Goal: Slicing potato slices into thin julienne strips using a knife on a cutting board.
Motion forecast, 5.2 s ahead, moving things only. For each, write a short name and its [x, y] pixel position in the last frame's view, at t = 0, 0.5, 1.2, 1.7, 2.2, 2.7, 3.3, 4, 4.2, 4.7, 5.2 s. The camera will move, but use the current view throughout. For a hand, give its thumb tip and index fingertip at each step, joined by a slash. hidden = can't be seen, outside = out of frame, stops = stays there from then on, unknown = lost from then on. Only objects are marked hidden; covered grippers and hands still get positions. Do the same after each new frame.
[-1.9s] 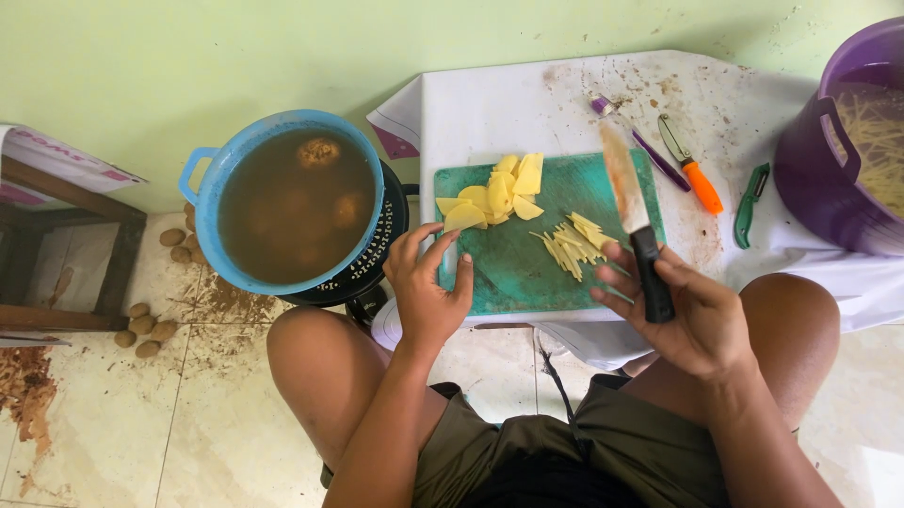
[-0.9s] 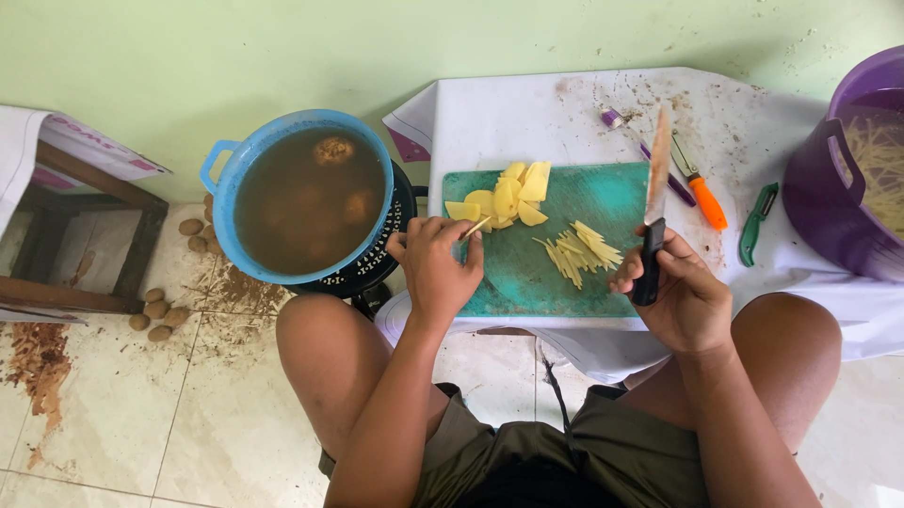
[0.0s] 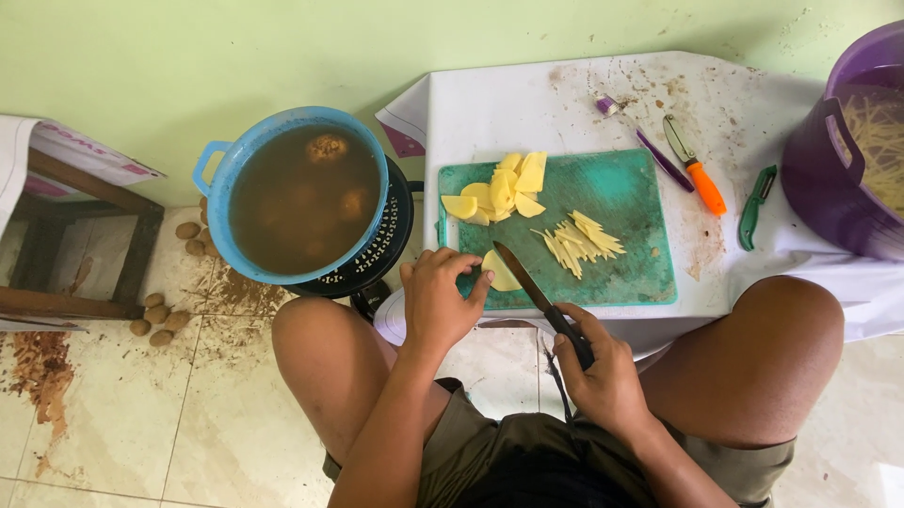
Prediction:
black-handled kitchen knife: [542, 303] [529, 307] [523, 310] [520, 313] [527, 322] [527, 321] [533, 329] [545, 345] [531, 323] [553, 301] [520, 315]
left hand: [488, 275]/[480, 265] [481, 280]/[489, 275] [474, 283]/[488, 270] [476, 281]/[487, 274] [479, 276]/[487, 273] [478, 279]/[486, 276] stops
right hand: [563, 344]/[559, 308] [550, 349]/[538, 306] [542, 359]/[530, 315] [540, 367]/[528, 316] [548, 375]/[536, 326] [549, 376]/[535, 325] [567, 394]/[553, 345] [577, 411]/[562, 360] [552, 375]/[538, 331] [570, 352]/[561, 304] [539, 365]/[527, 318]

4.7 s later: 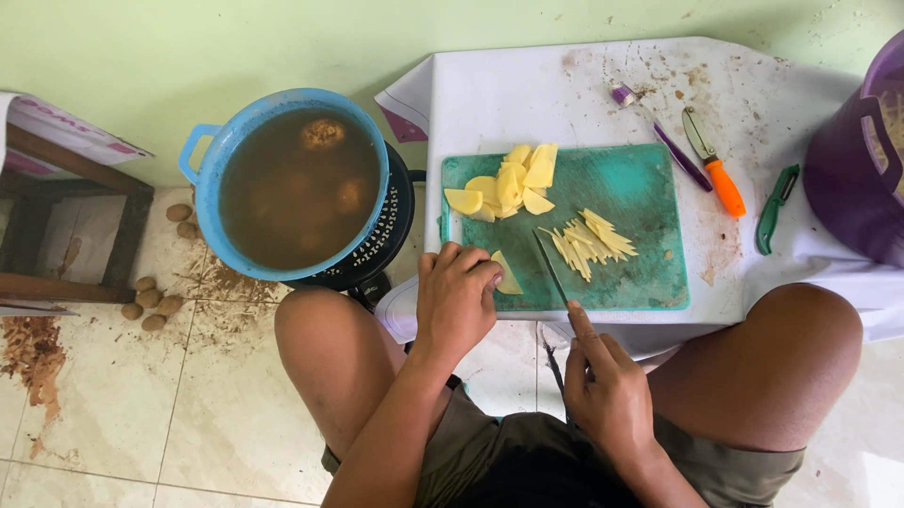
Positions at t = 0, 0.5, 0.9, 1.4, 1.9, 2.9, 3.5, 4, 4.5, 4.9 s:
black-handled kitchen knife: [565, 299] [530, 313] [528, 313] [524, 307] [538, 326] [539, 321] [545, 309] [526, 313] [525, 310] [530, 319]
right hand: [581, 353]/[573, 303] [548, 365]/[537, 316] [547, 363]/[536, 317] [544, 360]/[534, 309] [563, 388]/[552, 339] [562, 380]/[550, 332] [564, 364]/[552, 315] [546, 369]/[535, 317] [545, 366]/[535, 315] [550, 372]/[542, 324]

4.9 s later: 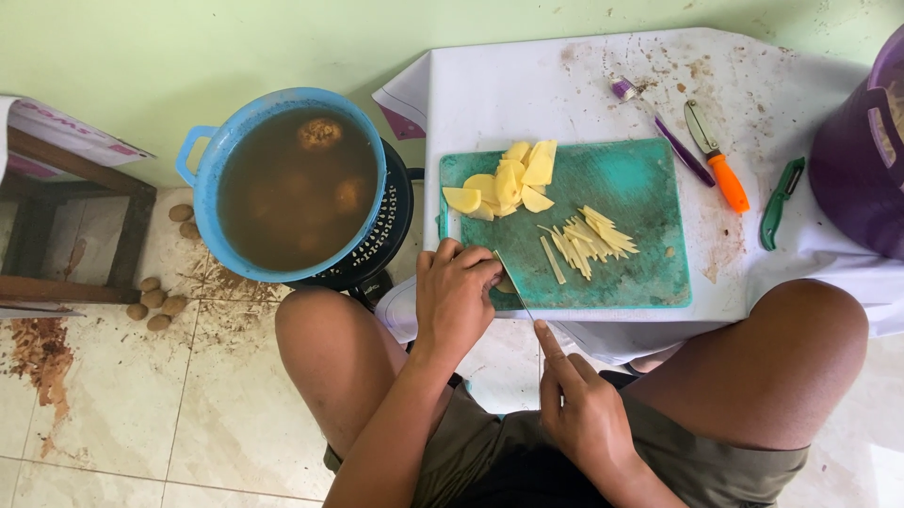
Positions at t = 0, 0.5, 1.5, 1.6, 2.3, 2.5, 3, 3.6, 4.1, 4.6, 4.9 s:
black-handled kitchen knife: [531, 317] [525, 304] [537, 313] [534, 314] [521, 300] [528, 313] [522, 300] [539, 322] [584, 314] [530, 314] [527, 314]
right hand: [551, 371]/[543, 323] [544, 358]/[534, 307] [557, 367]/[543, 318] [553, 367]/[540, 318] [537, 353]/[527, 302] [545, 368]/[536, 317] [540, 353]/[528, 303] [566, 388]/[555, 336] [600, 373]/[596, 323] [549, 370]/[538, 320] [546, 371]/[535, 319]

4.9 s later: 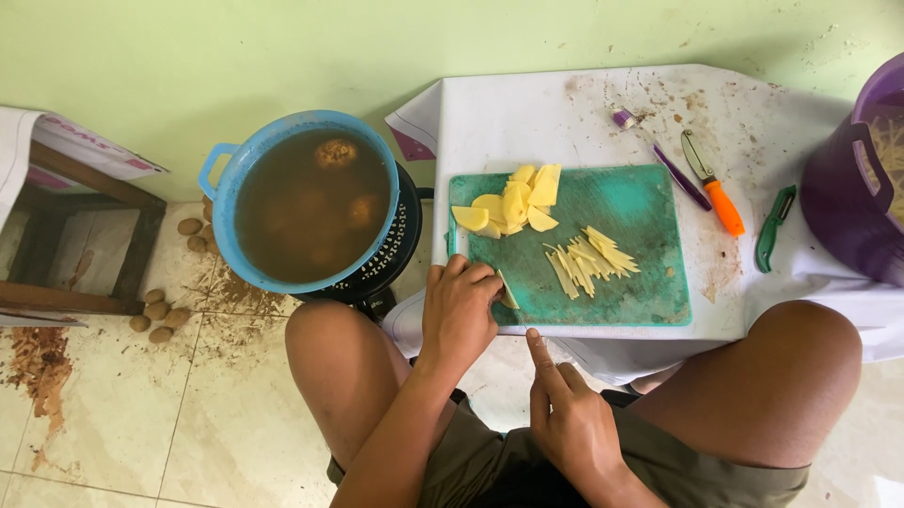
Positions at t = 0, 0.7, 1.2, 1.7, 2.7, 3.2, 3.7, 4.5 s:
black-handled kitchen knife: [527, 327] [532, 338] [517, 306] [553, 333] [527, 329] [528, 332] [521, 319] [531, 330]
right hand: [544, 384]/[534, 332] [550, 396]/[542, 345] [533, 356]/[524, 309] [573, 394]/[566, 344] [545, 384]/[535, 332] [545, 388]/[538, 336] [539, 371]/[528, 321] [548, 383]/[539, 335]

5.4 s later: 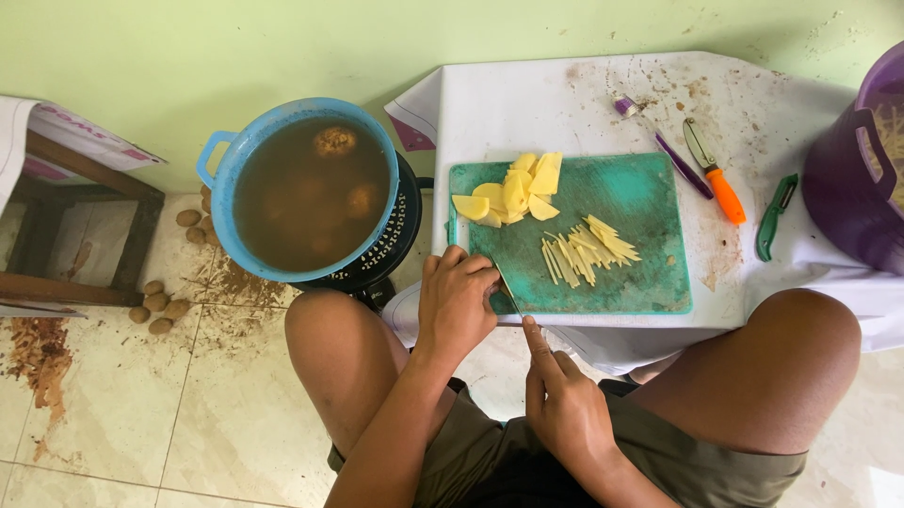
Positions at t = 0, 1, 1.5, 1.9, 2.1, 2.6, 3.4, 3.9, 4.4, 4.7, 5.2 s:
black-handled kitchen knife: [521, 316] [565, 323] [529, 325] [524, 325] [520, 314] [556, 325] [522, 318] [562, 331] [571, 332] [577, 329] [535, 326]
thin potato slice: [500, 284] [502, 283] [502, 281] [503, 285] [498, 286] [501, 286] [495, 285] [498, 284] [527, 269] stops
left hand: [483, 286]/[495, 286] [485, 285]/[498, 286] [481, 288]/[494, 289] [481, 289]/[494, 288] [481, 290]/[493, 290] [480, 289]/[495, 289] [479, 293]/[492, 291] [481, 291]/[495, 290] [524, 275]/[518, 266] [526, 268]/[522, 262] [488, 253]/[484, 249]
right hand: [540, 371]/[531, 319] [580, 382]/[572, 334] [548, 383]/[539, 331] [541, 382]/[533, 329] [538, 370]/[528, 317] [569, 382]/[563, 328] [539, 372]/[530, 318] [577, 387]/[571, 336] [590, 384]/[582, 338] [597, 380]/[588, 334] [565, 381]/[549, 337]

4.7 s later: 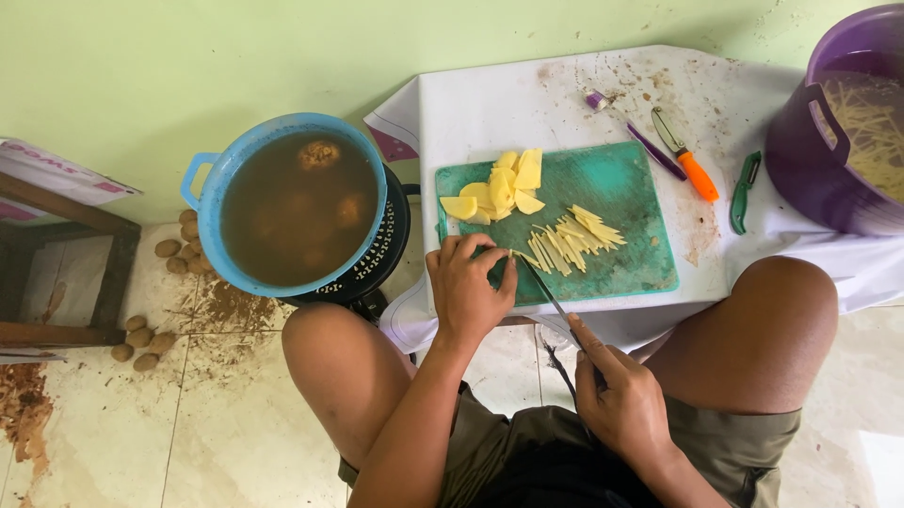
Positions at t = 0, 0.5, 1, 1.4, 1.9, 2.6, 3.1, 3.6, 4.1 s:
black-handled kitchen knife: [564, 315] [523, 315] [575, 293] [594, 289] [614, 290] [564, 307] [536, 303] [529, 304] [525, 303]
half-moon potato slice: [459, 207] [459, 207] [459, 207] [463, 206] [479, 215] [502, 267] stops
left hand: [510, 260]/[505, 256] [471, 249]/[467, 245] [464, 250]/[465, 241] [449, 221]/[459, 190] [471, 229]/[474, 212] [485, 277]/[498, 249] [485, 278]/[496, 260] [482, 278]/[493, 272] [479, 278]/[492, 270]
right hand: [587, 361]/[574, 318] [557, 366]/[538, 325] [599, 336]/[585, 293] [611, 333]/[605, 289] [628, 334]/[625, 291] [583, 349]/[575, 306] [556, 353]/[544, 304] [550, 357]/[539, 307] [549, 359]/[538, 304]

